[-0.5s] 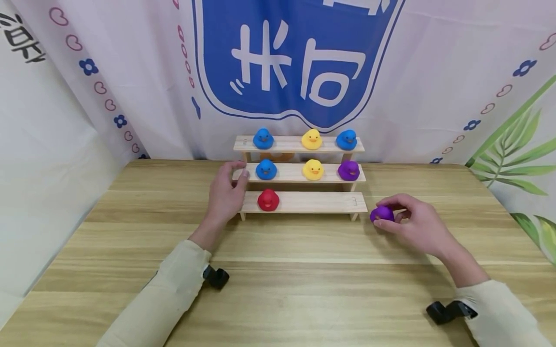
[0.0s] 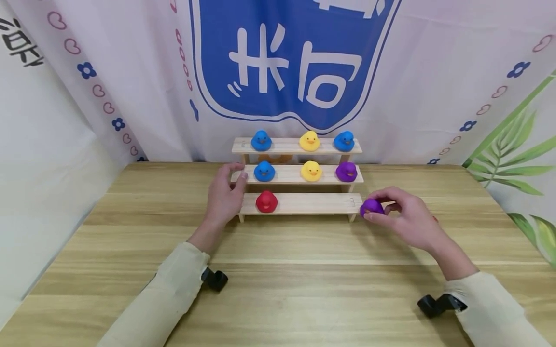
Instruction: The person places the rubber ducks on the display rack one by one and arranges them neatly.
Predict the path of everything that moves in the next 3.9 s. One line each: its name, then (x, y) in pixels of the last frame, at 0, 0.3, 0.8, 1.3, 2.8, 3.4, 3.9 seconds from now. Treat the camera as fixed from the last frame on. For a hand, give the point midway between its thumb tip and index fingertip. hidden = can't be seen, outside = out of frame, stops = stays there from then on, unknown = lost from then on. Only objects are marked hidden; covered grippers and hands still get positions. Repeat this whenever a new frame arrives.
purple rubber duck: (372, 209) (358, 206) (334, 204) (317, 204) stops
right hand: (358, 207) (346, 205) (324, 204) (308, 202) (306, 204) (323, 206) (361, 202)

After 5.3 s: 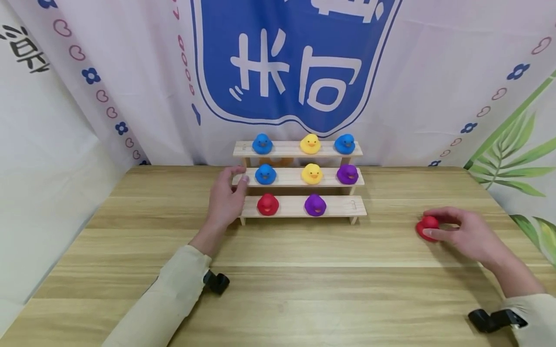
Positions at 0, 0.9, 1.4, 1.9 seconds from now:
red rubber duck: (427, 228) (421, 218) (408, 212) (393, 207)
right hand: (414, 221) (409, 213) (397, 208) (377, 209)

